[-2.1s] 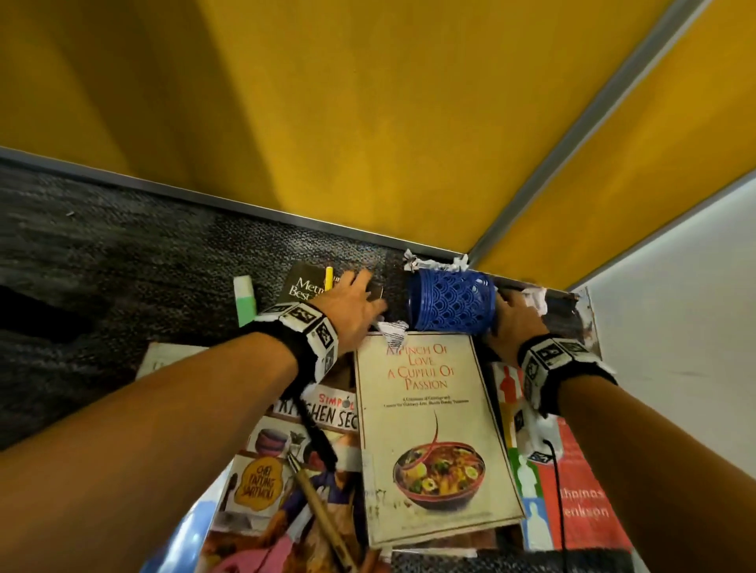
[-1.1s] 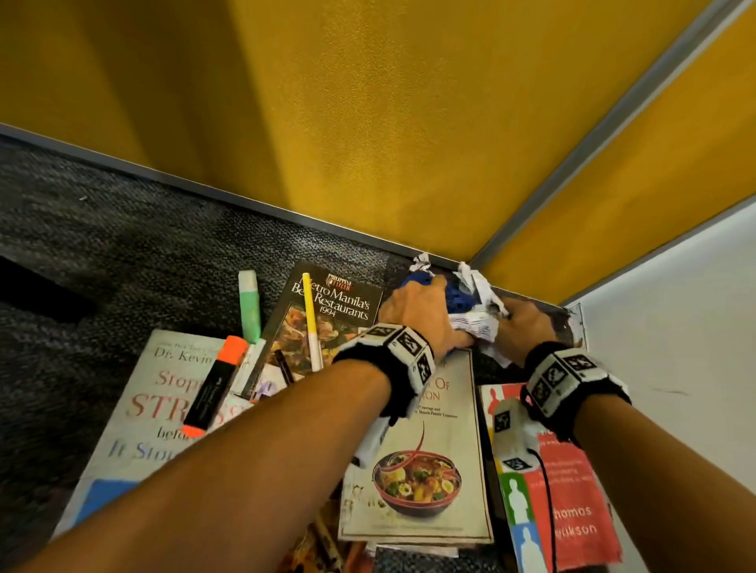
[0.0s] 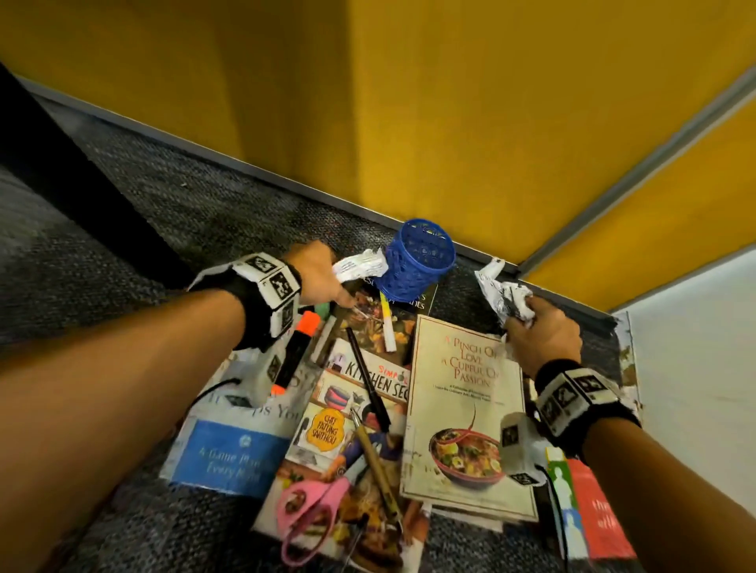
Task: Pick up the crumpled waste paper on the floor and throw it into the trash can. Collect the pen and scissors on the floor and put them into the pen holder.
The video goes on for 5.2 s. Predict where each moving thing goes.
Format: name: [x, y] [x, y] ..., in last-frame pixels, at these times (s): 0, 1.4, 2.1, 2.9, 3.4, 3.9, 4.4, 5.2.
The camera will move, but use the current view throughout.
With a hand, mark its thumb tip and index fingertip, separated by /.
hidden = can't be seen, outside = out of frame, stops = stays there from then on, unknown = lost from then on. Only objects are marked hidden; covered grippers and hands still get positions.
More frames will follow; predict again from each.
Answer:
large crumpled paper wad: [504, 294] outside outside hidden hidden hidden hidden hidden
small crumpled printed paper: [360, 265] outside outside hidden hidden hidden hidden hidden
left hand: [358, 305]/[332, 282] outside outside unknown
right hand: [510, 317]/[525, 300] outside unknown

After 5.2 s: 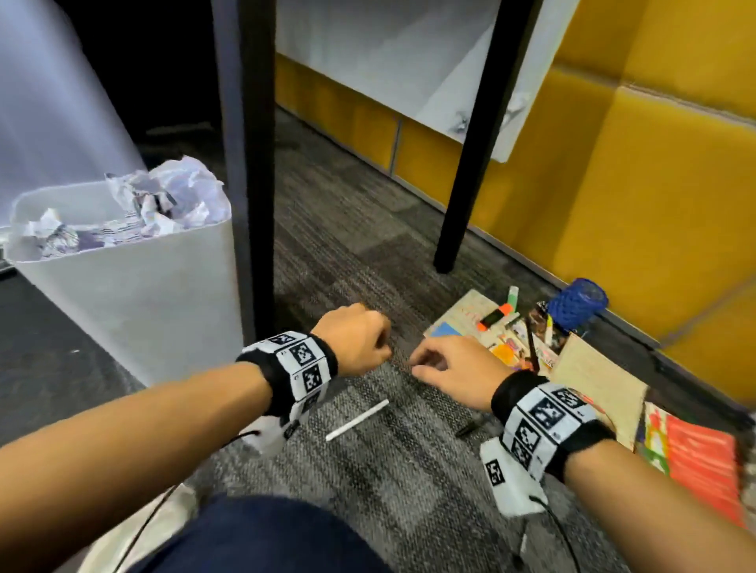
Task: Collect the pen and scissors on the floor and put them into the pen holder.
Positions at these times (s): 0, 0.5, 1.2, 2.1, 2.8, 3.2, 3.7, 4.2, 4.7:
gold pen: hidden [529, 383] [529, 383] [529, 383] [529, 383] [528, 378] [528, 373] [527, 367] [524, 379]
clear pen with black cap: [521, 543] [527, 517] [544, 430] [578, 404] [543, 381] [550, 383] [502, 345] [473, 298] [501, 317]
black ballpoint pen: [470, 426] [470, 426] [470, 426] [470, 426] [532, 340] [559, 352] [501, 323] [479, 287] [509, 306]
white pen: [357, 419] [385, 407] [511, 442] [529, 422] hidden hidden [518, 366] [498, 363] [518, 311]
left hand: [388, 348]/[380, 348] [354, 436]/[355, 423] [507, 420]/[490, 434] [526, 423]/[512, 425] [512, 348]/[516, 362] [568, 378]/[564, 375] [531, 340]/[527, 359] [496, 296]/[492, 310] [525, 315]/[515, 337]
right hand: [411, 369]/[410, 366] [528, 501]/[549, 511] [533, 436]/[542, 443] [557, 398]/[540, 410] [552, 385]/[541, 385] [561, 385]/[568, 395] [508, 360]/[509, 346] [535, 357]/[516, 381] [524, 372]/[538, 378]

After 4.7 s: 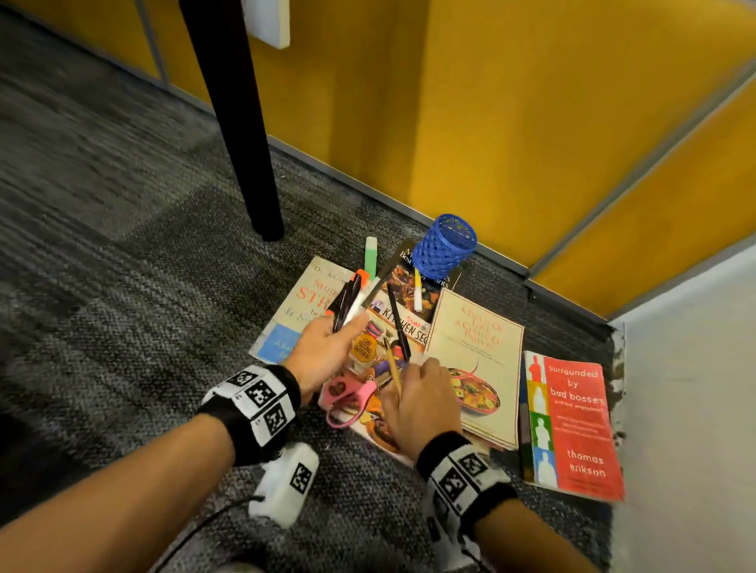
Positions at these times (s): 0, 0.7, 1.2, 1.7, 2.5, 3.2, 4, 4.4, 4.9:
blue mesh pen holder: [444, 247] [444, 247] [444, 247] [444, 247] [444, 247] [444, 247] [444, 247] [433, 255] [395, 364]
green highlighter: [371, 256] [371, 256] [371, 256] [371, 256] [371, 257] [410, 278] [352, 317] [329, 299] [389, 281]
orange and black highlighter: [360, 280] [360, 280] [360, 280] [360, 280] [360, 280] [337, 317] [359, 266] [329, 247] [389, 218]
yellow and white pen: [417, 291] [417, 291] [417, 291] [418, 287] [339, 251] [346, 283] [350, 275] [312, 269] [372, 271]
gold pen: [392, 369] [357, 325] [360, 324] [360, 291] [329, 256] hidden hidden [310, 249] [365, 225]
slim black pen: [398, 321] [398, 320] [390, 332] [353, 289] [323, 252] [341, 275] [341, 270] [316, 245] [356, 215]
clear pen with black cap: [347, 301] [350, 319] [358, 306] [352, 281] [320, 240] [338, 263] [340, 266] [301, 246] [356, 227]
left hand: [366, 310]/[362, 341] [367, 339]/[344, 356] [377, 353]/[355, 319] [367, 303]/[368, 311] [342, 260]/[321, 274] [355, 285]/[327, 282] [376, 301]/[363, 296] [345, 272]/[340, 274] [418, 273]/[410, 257]
right hand: [384, 381]/[404, 375] [403, 312]/[402, 321] [405, 337]/[408, 327] [410, 295]/[429, 293] [375, 236]/[373, 248] [392, 276]/[402, 275] [421, 285]/[437, 250] [434, 264]/[441, 261] [376, 372]/[421, 314]

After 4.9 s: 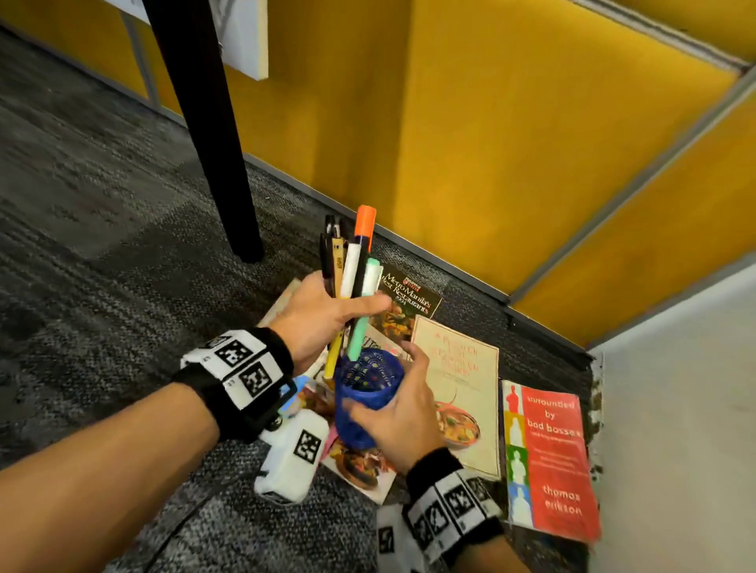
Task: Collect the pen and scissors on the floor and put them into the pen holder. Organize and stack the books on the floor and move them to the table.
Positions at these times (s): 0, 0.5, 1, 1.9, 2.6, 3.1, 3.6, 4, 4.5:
blue mesh pen holder: [367, 396] [375, 407] [409, 405] [387, 410] [460, 333] hidden hidden hidden hidden
pink scissors: [321, 434] [321, 434] [324, 442] [404, 344] [459, 285] hidden hidden hidden hidden
green highlighter: [364, 310] [396, 362] [429, 379] [414, 393] [462, 323] hidden hidden hidden hidden
orange and black highlighter: [361, 248] [396, 338] [422, 374] [409, 381] [660, 8] hidden hidden hidden hidden
yellow and white pen: [343, 301] [379, 361] [409, 369] [385, 377] [457, 256] hidden hidden hidden hidden
gold pen: [338, 254] [368, 353] hidden hidden hidden hidden hidden hidden hidden
slim black pen: [331, 242] [373, 331] [413, 346] hidden hidden hidden hidden hidden hidden
clear pen with black cap: [326, 258] [356, 353] [397, 354] hidden hidden hidden hidden hidden hidden
left hand: [387, 305]/[380, 289] [411, 387]/[393, 331] [328, 477]/[311, 406] [409, 347]/[369, 352] [476, 214]/[432, 286] unknown
right hand: [343, 406]/[394, 345] [346, 416]/[408, 338] [384, 412]/[443, 360] [363, 414]/[424, 355] [445, 327]/[475, 258] unknown

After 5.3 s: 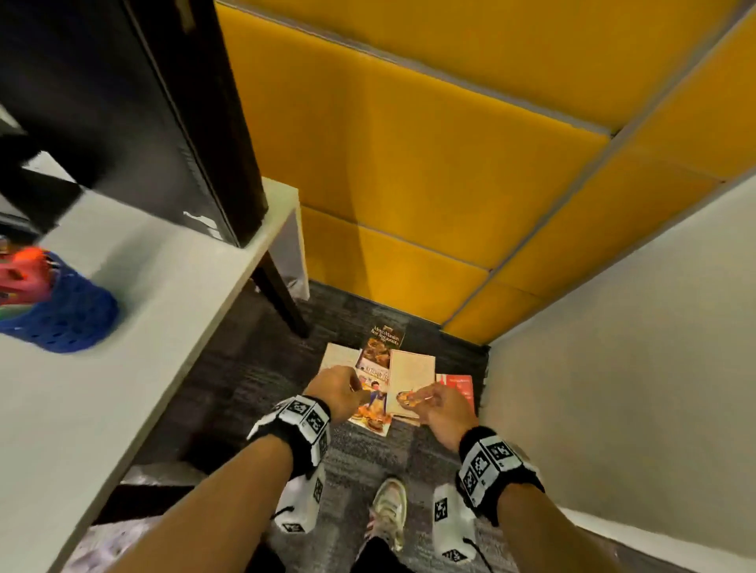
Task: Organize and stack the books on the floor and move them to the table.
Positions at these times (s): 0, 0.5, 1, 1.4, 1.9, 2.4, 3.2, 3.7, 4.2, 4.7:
cream 'A Pinch of Love' cookbook: [411, 383] [411, 383] [410, 386] [422, 384] [430, 382] [397, 430] stops
Kitchen Secrets cookbook: [372, 398] [372, 398] [370, 401] [377, 402] [388, 351] [400, 397] [399, 403] stops
left hand: [373, 392]/[355, 395] [362, 401]/[352, 397] [366, 382]/[354, 378] [372, 386]/[373, 380] [367, 337]/[367, 339] [363, 389]/[362, 380] [360, 396]/[364, 387] [328, 411]/[325, 411] [156, 547]/[155, 552] [237, 483]/[236, 481]
right hand: [409, 409]/[408, 402] [414, 420]/[421, 417] [407, 395]/[437, 395] [433, 388]/[438, 382] [440, 382]/[443, 375] [422, 410]/[420, 411] [388, 388]/[387, 386] [351, 417]/[347, 416] [279, 469]/[277, 465] [317, 425]/[317, 424]

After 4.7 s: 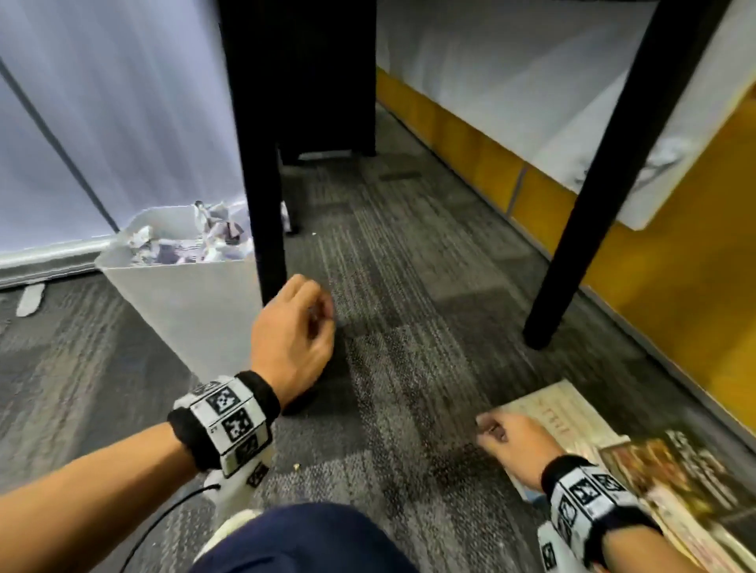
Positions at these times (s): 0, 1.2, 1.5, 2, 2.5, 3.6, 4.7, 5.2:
dark Metro Manila's Best Restaurants book: hidden [685, 470] [686, 466] [699, 516] [648, 570] outside [670, 540] [670, 540]
left hand: [324, 317]/[326, 318] [655, 497]/[620, 452] [652, 479]/[639, 455] [678, 523]/[657, 487] [618, 545]/[597, 521] outside/[615, 538] outside/[621, 562] outside/[619, 536]
right hand: [476, 442]/[477, 440] outside outside outside outside outside outside outside

